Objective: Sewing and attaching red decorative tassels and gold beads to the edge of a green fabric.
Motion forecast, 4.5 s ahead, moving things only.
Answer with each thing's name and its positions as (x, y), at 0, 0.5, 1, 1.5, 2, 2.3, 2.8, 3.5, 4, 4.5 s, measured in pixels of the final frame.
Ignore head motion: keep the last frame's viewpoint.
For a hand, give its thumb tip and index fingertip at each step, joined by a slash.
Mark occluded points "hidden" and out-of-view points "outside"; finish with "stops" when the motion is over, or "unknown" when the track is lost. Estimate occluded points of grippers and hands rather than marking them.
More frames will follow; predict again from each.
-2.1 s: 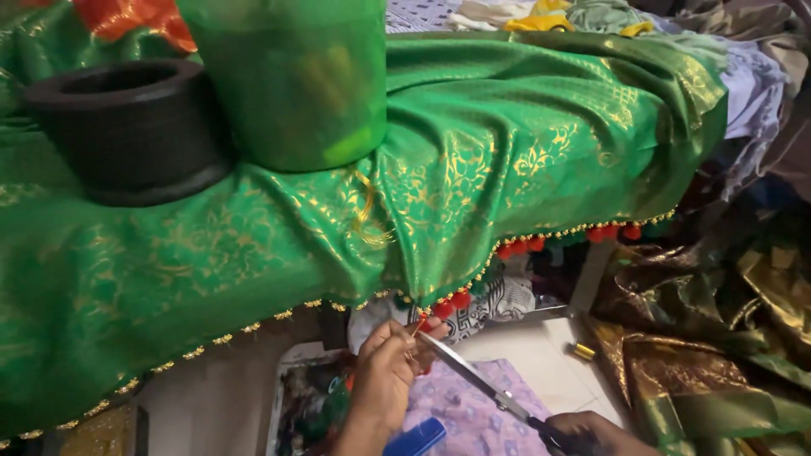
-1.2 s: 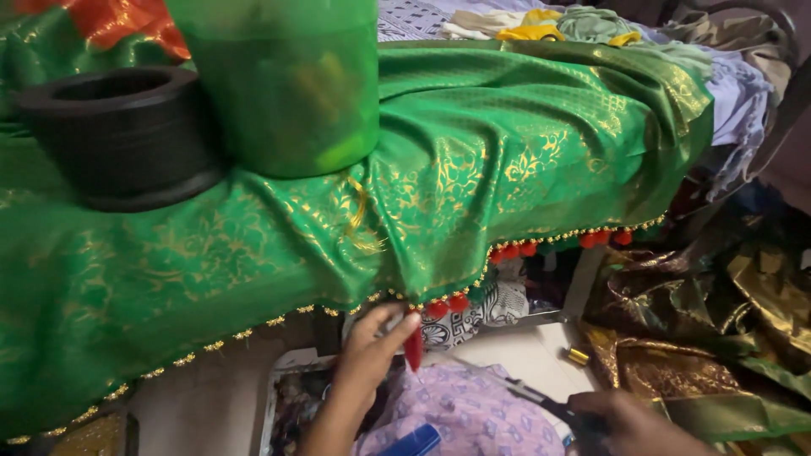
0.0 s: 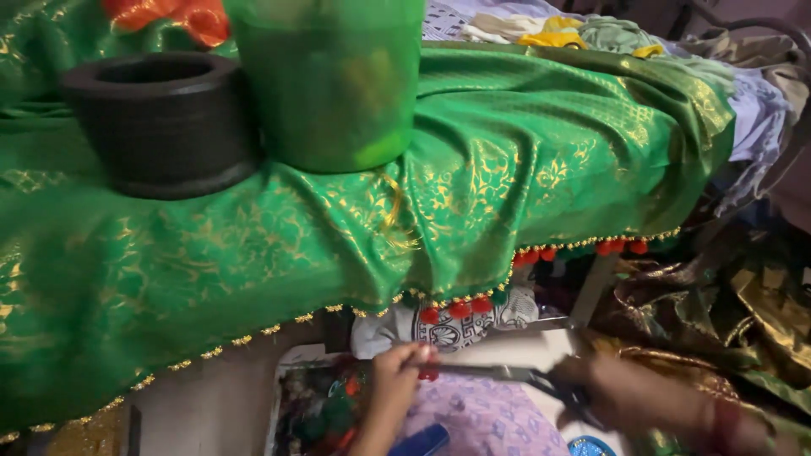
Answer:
blue comb: (421, 442) (421, 442) (421, 442) (391, 446) hidden hidden hidden hidden hidden hidden
green fabric with gold pattern: (399, 222) (399, 222) (399, 222) (399, 222) (399, 222) (385, 229) (407, 222) (422, 221) (418, 219) (382, 228)
long red thread bundle: hidden outside outside (385, 405) (502, 301) (491, 403) (516, 395) (516, 395) (516, 395) (486, 407)
right hand: (561, 428)/(560, 397) outside outside (412, 424)/(408, 418) (544, 353)/(537, 333) (497, 417)/(480, 419) (561, 257)/(559, 258) (609, 234)/(607, 216) (551, 365)/(543, 340) outside

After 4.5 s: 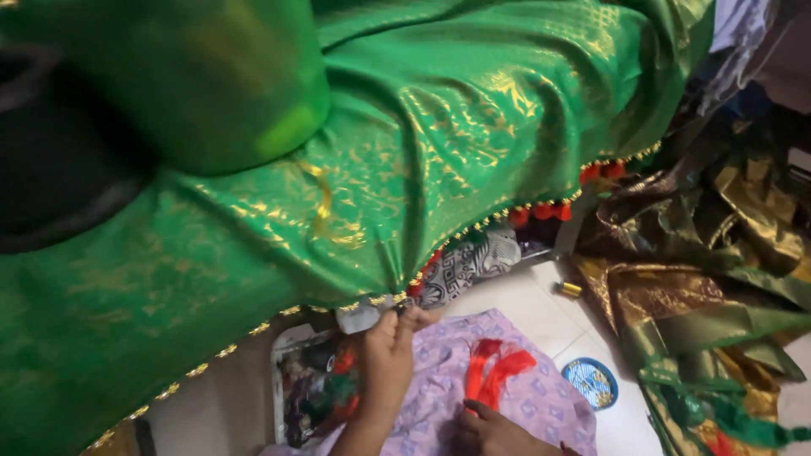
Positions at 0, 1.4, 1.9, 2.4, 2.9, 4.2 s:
green fabric with gold pattern: (342, 215) (300, 202) (290, 209) (268, 224) (259, 235) (246, 240)
long red thread bundle: (489, 376) (394, 361) (396, 386) (348, 406) (304, 419) (304, 419)
left hand: (417, 312)/(428, 319) (379, 300)/(371, 278) (316, 308)/(318, 289) (327, 333)/(329, 309) (321, 336)/(324, 340) (314, 341)/(325, 332)
right hand: (477, 448)/(475, 439) (424, 334)/(420, 321) (404, 349)/(399, 342) (375, 355)/(371, 344) (351, 362)/(347, 351) (354, 363)/(350, 355)

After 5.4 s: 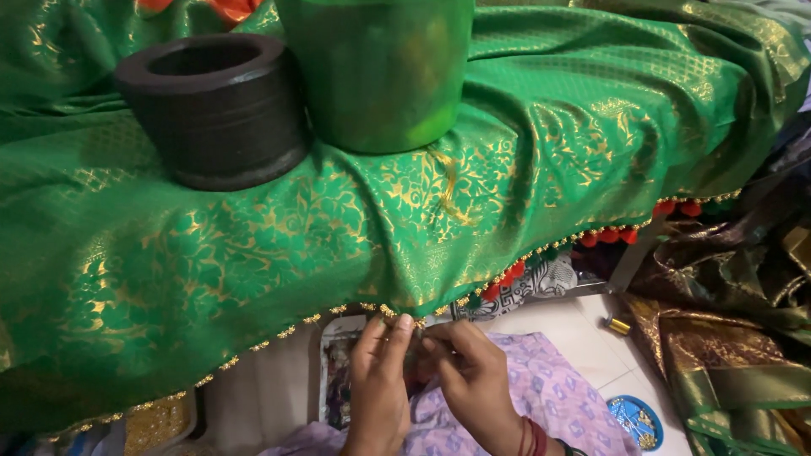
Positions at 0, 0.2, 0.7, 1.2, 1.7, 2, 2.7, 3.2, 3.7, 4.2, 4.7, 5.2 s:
long red thread bundle: (419, 374) (419, 371) (416, 376) (414, 368) (413, 368) (414, 367) (415, 369) (419, 367) (416, 367) (417, 362) (412, 340) (428, 363)
left hand: (403, 321)/(410, 307) (404, 323)/(414, 316) (407, 327)/(403, 324) (405, 332)/(399, 323) (404, 332)/(398, 320) (406, 332)/(399, 320) (405, 331)/(401, 319) (405, 330)/(404, 321) (408, 331)/(405, 319) (406, 332)/(403, 324) (398, 321)/(399, 311) (394, 309)/(421, 296)
right hand: (432, 347)/(431, 338) (434, 348)/(432, 338) (429, 345)/(427, 337) (429, 343)/(425, 333) (425, 344)/(423, 336) (426, 344)/(424, 337) (425, 343)/(424, 336) (428, 336)/(428, 315) (428, 333)/(429, 314) (429, 338)/(431, 318) (425, 317)/(420, 302) (427, 292)/(424, 280)

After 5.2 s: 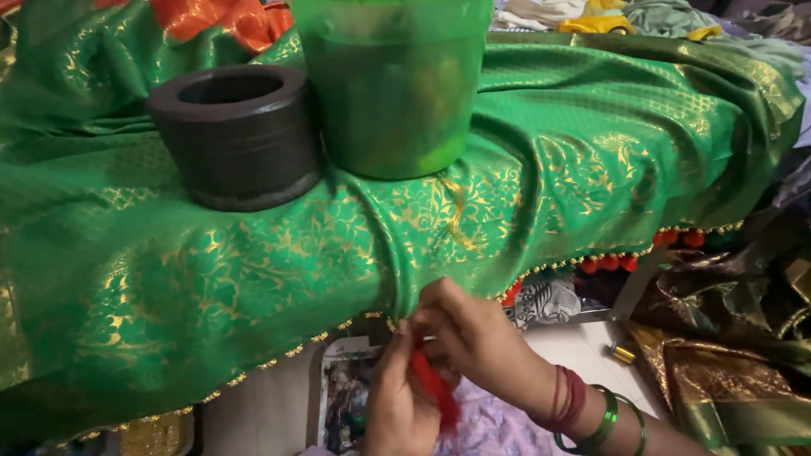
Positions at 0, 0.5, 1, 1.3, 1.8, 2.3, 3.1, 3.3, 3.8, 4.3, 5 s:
long red thread bundle: (432, 383) (434, 315) (514, 343) (464, 388) (434, 372) (422, 368) (418, 361) (408, 367) (428, 362) (433, 369) (417, 382)
left hand: (400, 329)/(427, 317) (403, 332)/(423, 327) (417, 347)/(419, 342) (414, 358)/(416, 339) (412, 368)/(422, 340) (409, 362)/(418, 340) (410, 378)/(406, 363) (415, 386)/(411, 368) (412, 372)/(411, 353) (416, 351)/(428, 350) (411, 365)/(425, 367)
right hand: (433, 313)/(430, 301) (514, 204)/(517, 193) (675, 311)/(667, 312) (563, 412)/(543, 410) (438, 329)/(433, 321) (441, 361)/(438, 341) (426, 373)/(433, 361) (427, 372)/(432, 361) (436, 374)/(437, 361) (440, 389)/(445, 381) (429, 446)/(433, 422)

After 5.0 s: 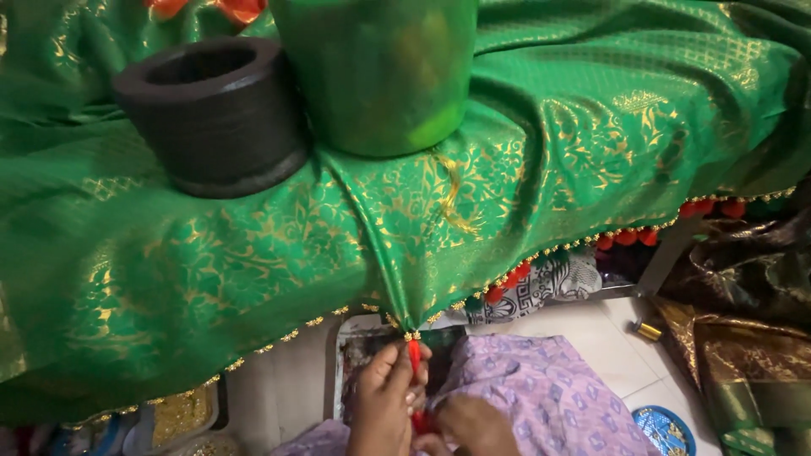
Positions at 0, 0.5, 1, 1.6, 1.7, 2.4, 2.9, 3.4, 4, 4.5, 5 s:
blue comb: hidden hidden hidden hidden hidden hidden outside (485, 426) (477, 360) (481, 390) (475, 355)
long red thread bundle: (416, 367) (415, 376) (418, 372) (418, 365) (414, 363) (419, 386) (426, 369) (411, 378) (408, 381) (413, 372) (421, 395)
left hand: (410, 351)/(424, 353) (407, 354)/(420, 353) (409, 354)/(419, 353) (406, 352)/(412, 345) (404, 351)/(407, 342) (424, 348)/(427, 343) (414, 337)/(425, 336) (399, 327)/(417, 332) (406, 337)/(419, 342) stops
right hand: (429, 432)/(432, 408) (433, 341)/(420, 349) (435, 355)/(436, 354) (433, 355)/(431, 350) (436, 357)/(436, 354) (428, 353)/(415, 362) (449, 394)/(446, 383) (504, 432)/(468, 412) (487, 371)/(450, 351) (487, 392)/(444, 389) (477, 377)/(447, 367)

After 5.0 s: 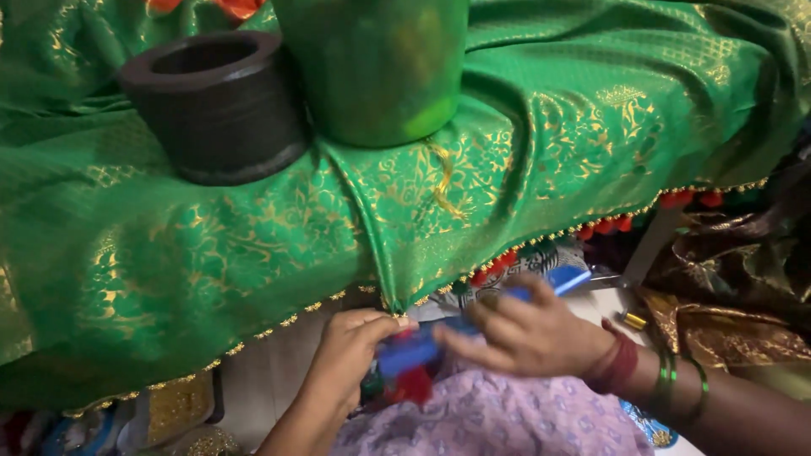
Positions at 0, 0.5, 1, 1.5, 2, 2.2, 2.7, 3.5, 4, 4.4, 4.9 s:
blue comb: (463, 329) (483, 353) (531, 340) (524, 340) (466, 442) hidden hidden hidden hidden hidden outside
long red thread bundle: (412, 377) (405, 351) (407, 348) (407, 364) (411, 385) (410, 385) (419, 371) (404, 351) (405, 369) (400, 371) (405, 357)
left hand: (396, 326)/(410, 327) (397, 320)/(409, 325) (402, 334)/(413, 325) (391, 329)/(407, 327) (403, 352)/(401, 349) (403, 364)/(395, 355) (399, 320)/(412, 325) (400, 337)/(414, 337) (392, 338)/(396, 320) (407, 331)/(414, 332) (397, 324)/(407, 322)
right hand: (465, 355)/(436, 344) (484, 377)/(445, 368) (524, 339)/(536, 335) (513, 353)/(523, 342) (421, 342)/(414, 334) (404, 336)/(400, 351) (426, 357)/(409, 367) (412, 392)/(405, 399) (411, 325)/(406, 338) (414, 348)/(401, 342) outside/(487, 439)

